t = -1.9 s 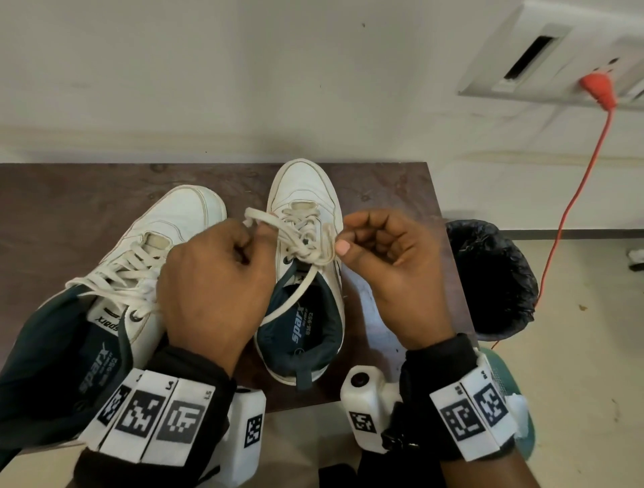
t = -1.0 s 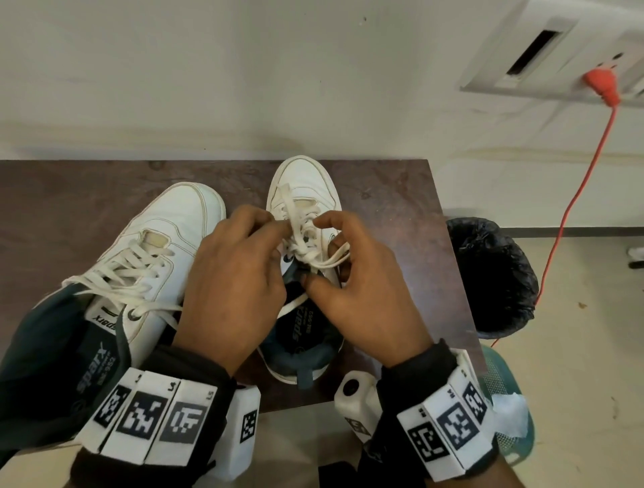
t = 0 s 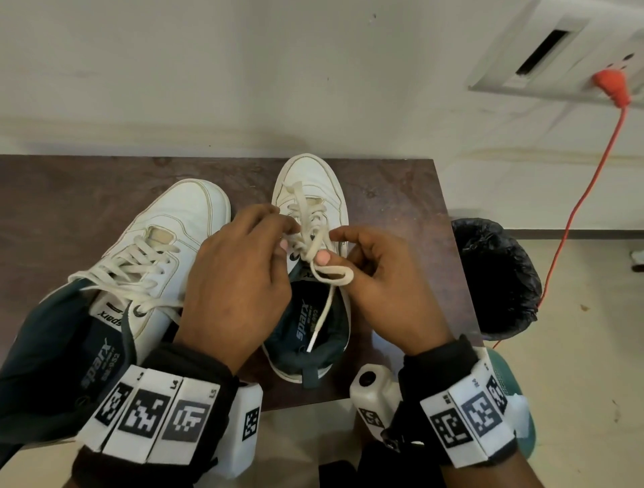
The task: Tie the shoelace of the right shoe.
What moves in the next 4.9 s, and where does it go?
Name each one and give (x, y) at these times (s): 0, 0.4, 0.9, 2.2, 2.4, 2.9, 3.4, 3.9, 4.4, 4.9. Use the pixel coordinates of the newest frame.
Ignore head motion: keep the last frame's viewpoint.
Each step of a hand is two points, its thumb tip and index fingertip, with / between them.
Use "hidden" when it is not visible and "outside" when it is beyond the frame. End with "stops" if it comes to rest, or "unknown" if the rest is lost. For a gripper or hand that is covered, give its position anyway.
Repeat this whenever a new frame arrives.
white sneaker with green lining: (309, 268) (308, 267) (309, 268) (308, 268) (308, 268) (308, 268) (308, 268) (308, 268) (305, 271) (323, 272)
left hand: (280, 246)/(294, 228) (279, 243)/(293, 228) (285, 256)/(295, 227) (274, 245)/(284, 237) (272, 245)/(280, 237) (287, 224)/(291, 241) (260, 233)/(260, 262) (263, 237)/(262, 258) (295, 275)/(280, 269) (310, 299)/(307, 280)
right hand: (317, 252)/(320, 236) (379, 224)/(376, 210) (312, 284)/(327, 252) (342, 245)/(342, 240) (343, 247)/(342, 240) (344, 245)/(341, 240) (348, 256)/(354, 255) (347, 257)/(354, 249) (313, 292)/(332, 243) (350, 306)/(355, 255)

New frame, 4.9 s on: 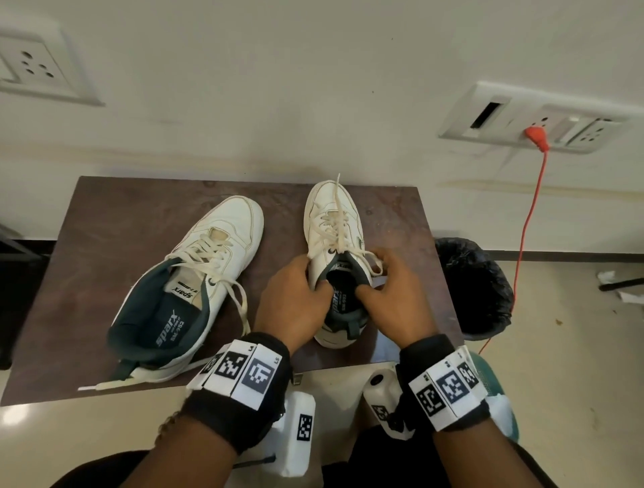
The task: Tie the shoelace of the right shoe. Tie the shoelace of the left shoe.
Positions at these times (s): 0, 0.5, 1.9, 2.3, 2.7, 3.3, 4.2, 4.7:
white sneaker with green lining: (337, 262) (328, 250) stops
white sneaker with green lining: (190, 286) (190, 286) (224, 288) (223, 285) (228, 288) (220, 284) (221, 274) (215, 278)
left hand: (329, 278)/(326, 267) (241, 281)/(253, 266) (217, 260)/(223, 267) (211, 260)/(222, 263) (204, 246)/(217, 261) (172, 241)/(191, 247) (127, 226)/(149, 223) (185, 223)/(204, 208)
right hand: (356, 287)/(359, 251) (276, 275)/(278, 262) (253, 324)/(245, 247) (238, 291)/(243, 298) (228, 258)/(233, 276) (244, 224)/(243, 239) (246, 212)/(241, 211) (187, 248)/(177, 261)

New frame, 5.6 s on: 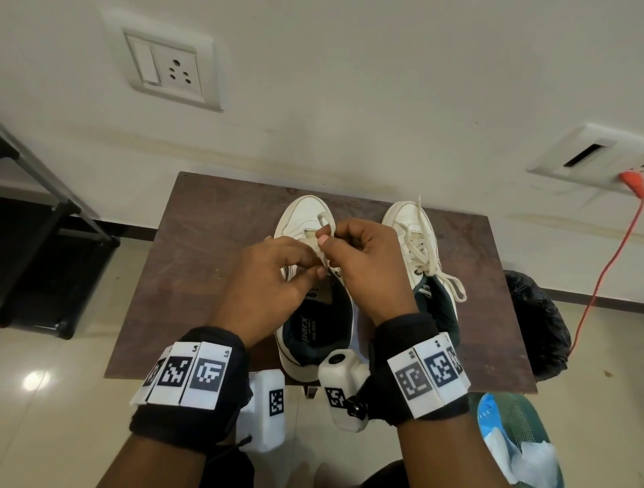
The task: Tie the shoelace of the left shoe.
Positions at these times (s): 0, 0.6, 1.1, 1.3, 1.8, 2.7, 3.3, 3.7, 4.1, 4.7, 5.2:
left hand: (325, 267)/(331, 267) (307, 244)/(318, 219) (302, 260)/(318, 214) (279, 240)/(277, 199) (245, 257)/(240, 252) (248, 243)/(251, 249) (306, 258)/(309, 249) (304, 260)/(303, 268) (291, 261)/(292, 263) (295, 233)/(309, 251) (321, 242)/(326, 241)
right hand: (323, 234)/(316, 240) (317, 236)/(319, 245) (324, 227)/(328, 245) (333, 229)/(332, 244) (331, 236)/(329, 241) (365, 236)/(371, 238) (324, 271)/(327, 256) (330, 270)/(335, 277) (344, 261)/(348, 274) (333, 230)/(324, 251) (325, 247)/(316, 233)

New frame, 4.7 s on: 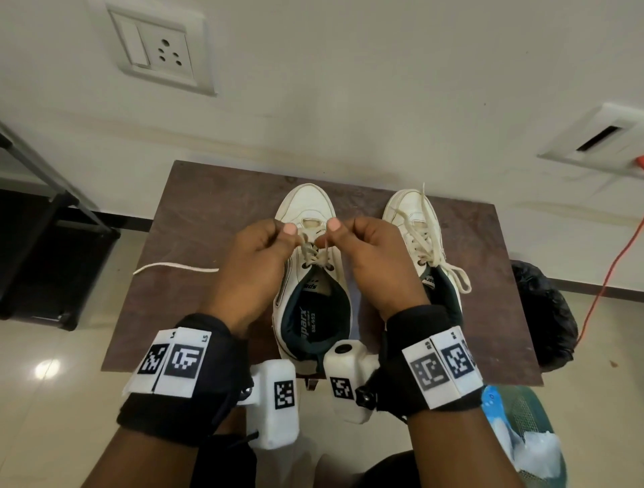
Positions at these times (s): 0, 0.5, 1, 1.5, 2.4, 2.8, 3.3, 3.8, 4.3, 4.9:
left hand: (292, 223)/(307, 242) (319, 232)/(324, 231) (308, 235)/(323, 228) (323, 252)/(317, 230) (313, 230)/(335, 233) (320, 251)/(328, 227) (308, 245)/(311, 223) (317, 253)/(299, 254) (276, 251)/(263, 269) (274, 241)/(265, 246)
right hand: (332, 220)/(322, 241) (323, 237)/(314, 223) (317, 247)/(298, 228) (325, 246)/(328, 238) (327, 226)/(328, 236) (322, 231)/(322, 239) (310, 238)/(316, 241) (310, 238)/(316, 243) (344, 250)/(352, 270) (340, 262)/(339, 271)

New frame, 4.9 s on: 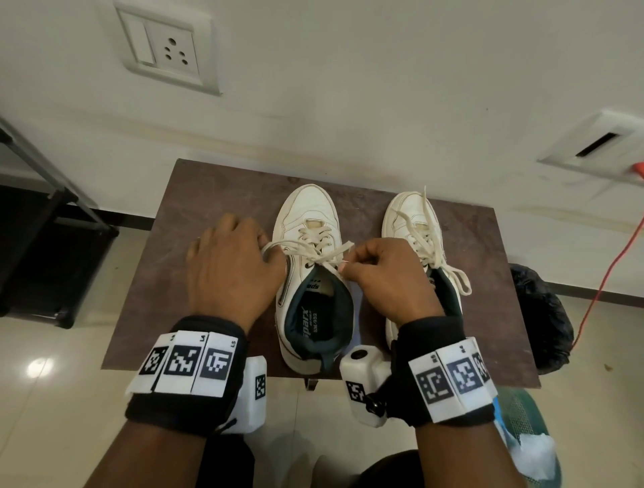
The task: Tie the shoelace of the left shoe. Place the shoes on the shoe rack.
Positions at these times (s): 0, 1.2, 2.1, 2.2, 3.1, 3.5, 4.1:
white sneaker with green lining: (430, 262) (430, 262) (471, 289) (477, 300) (439, 262) (456, 228) hidden
white sneaker with green lining: (314, 275) (313, 275) (321, 277) (320, 278) (316, 270) (313, 245) outside
left hand: (278, 241)/(269, 246) (256, 260)/(262, 257) (360, 361)/(350, 337) (355, 374)/(345, 334) (343, 334)/(342, 332) (334, 324)/(332, 317) unknown
right hand: (343, 263)/(342, 272) (375, 265)/(373, 272) (396, 289)/(398, 280) (412, 320)/(417, 303) (398, 327)/(401, 312) (382, 332)/(385, 320) unknown

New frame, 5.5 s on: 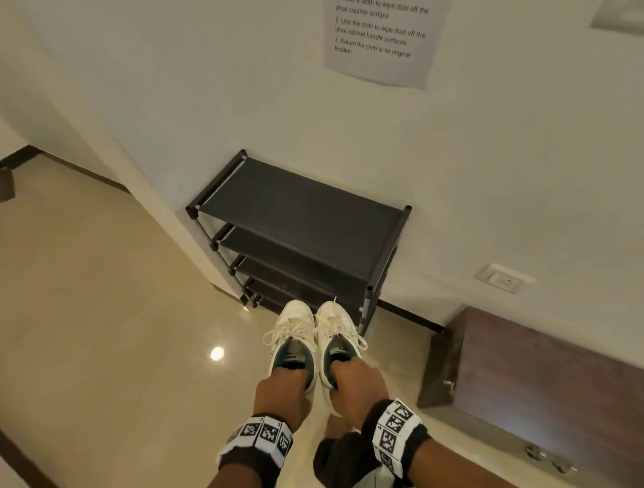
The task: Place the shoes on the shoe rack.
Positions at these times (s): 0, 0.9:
white sneaker with green lining: (338, 344) (321, 280)
white sneaker with green lining: (293, 343) (288, 266)
left hand: (311, 394)/(309, 384) (283, 287)/(291, 284)
right hand: (334, 383)/(334, 376) (297, 314)/(298, 300)

